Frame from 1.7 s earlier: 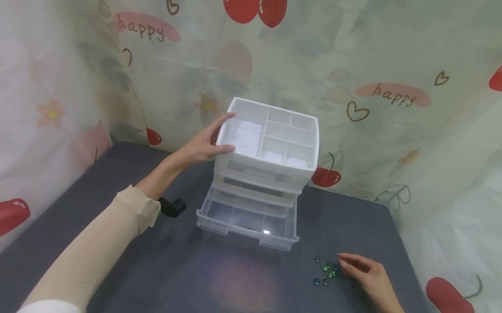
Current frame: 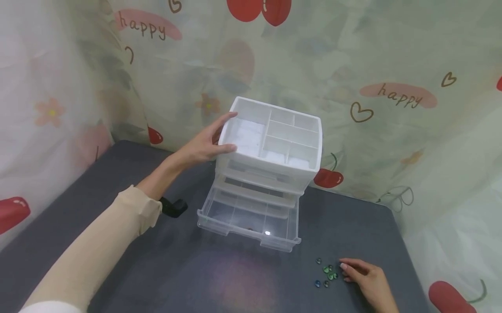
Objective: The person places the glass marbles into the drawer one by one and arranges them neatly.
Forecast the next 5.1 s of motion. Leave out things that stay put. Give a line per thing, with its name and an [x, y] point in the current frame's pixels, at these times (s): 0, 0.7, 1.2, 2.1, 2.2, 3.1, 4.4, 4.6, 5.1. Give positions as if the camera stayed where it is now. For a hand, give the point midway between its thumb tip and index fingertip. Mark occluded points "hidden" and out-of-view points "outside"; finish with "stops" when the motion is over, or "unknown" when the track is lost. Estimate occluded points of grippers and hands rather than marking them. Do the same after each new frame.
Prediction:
blue glass marble: [340, 264] [336, 247] [327, 232] [305, 208] [302, 206] [265, 194] [238, 202] [238, 203] [226, 221]
right hand: [336, 257] [332, 240] [324, 227] [304, 207] [301, 206] [266, 194] [240, 201] stops

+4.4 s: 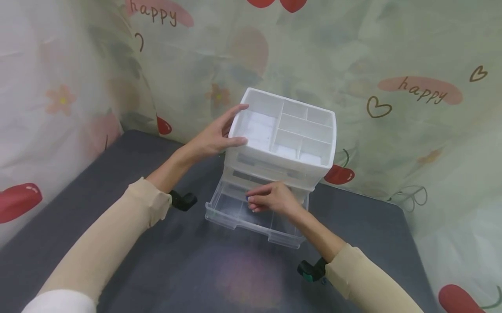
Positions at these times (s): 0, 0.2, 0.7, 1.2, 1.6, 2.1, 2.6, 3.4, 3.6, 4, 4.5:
blue glass marble: [247, 197] [248, 199] [235, 217] stops
right hand: [248, 196] [248, 196] [249, 196] [256, 193] [266, 192] [282, 195] [302, 203] [326, 219] [330, 222] [337, 230] [340, 242]

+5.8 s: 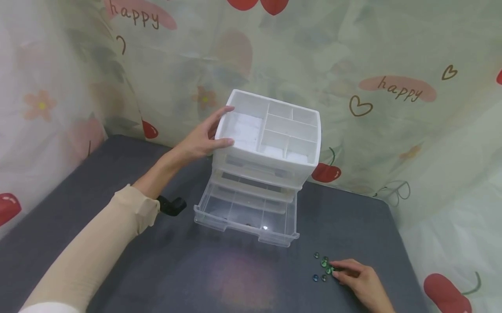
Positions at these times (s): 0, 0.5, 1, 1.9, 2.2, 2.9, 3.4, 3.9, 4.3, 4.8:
green glass marble: [332, 270] [332, 265] [335, 255] [324, 232] [316, 223] [301, 206] [285, 196] [268, 191] [257, 189] [246, 192]
right hand: [327, 263] [330, 258] [331, 248] [320, 227] [315, 219] [300, 206] [285, 197] [269, 194] [258, 192] [246, 193]

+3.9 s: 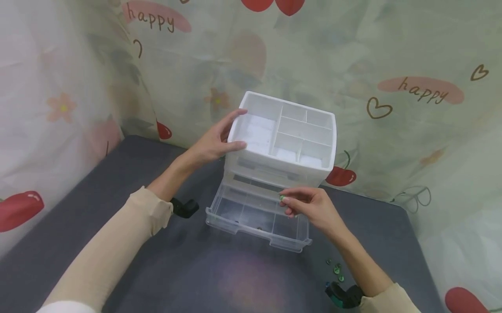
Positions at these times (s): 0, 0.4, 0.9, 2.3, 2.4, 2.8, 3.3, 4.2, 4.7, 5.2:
green glass marble: [282, 197] [271, 195] [259, 197] [264, 230] stops
right hand: [281, 197] [269, 195] [258, 196] [255, 199] [257, 197] [266, 193] [280, 195] [314, 216] [327, 229] [334, 244]

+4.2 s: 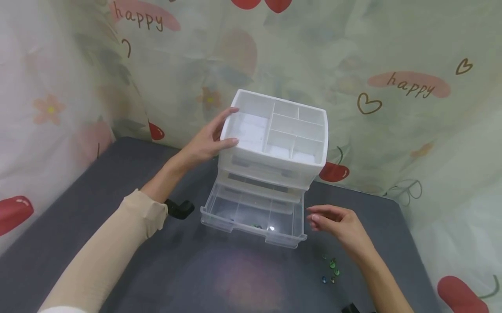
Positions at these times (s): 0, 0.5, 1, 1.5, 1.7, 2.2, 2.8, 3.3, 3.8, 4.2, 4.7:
dark green glass marble: [334, 260] [334, 260] [334, 260] [334, 260] [334, 260] [333, 259] [333, 247] [328, 238] [321, 228] [312, 216] [296, 203]
right hand: [308, 212] [321, 225] [329, 240] [331, 249] [329, 252] [328, 253] [329, 242] [325, 233] [319, 223] [310, 214] [295, 202]

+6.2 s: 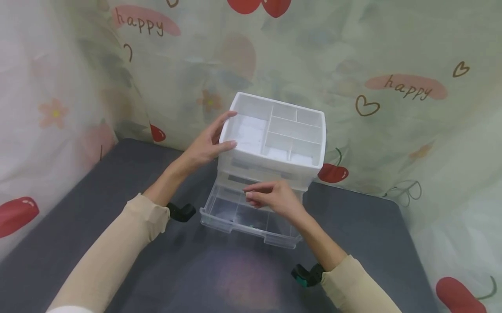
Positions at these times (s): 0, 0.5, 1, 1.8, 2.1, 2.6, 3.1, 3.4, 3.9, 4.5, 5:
dark green glass marble: [245, 193] [233, 195] [232, 194] [221, 219] stops
right hand: [246, 192] [240, 194] [240, 194] [237, 200] [240, 195] [256, 194] [285, 198] [298, 204] [311, 218] [318, 236] [328, 253]

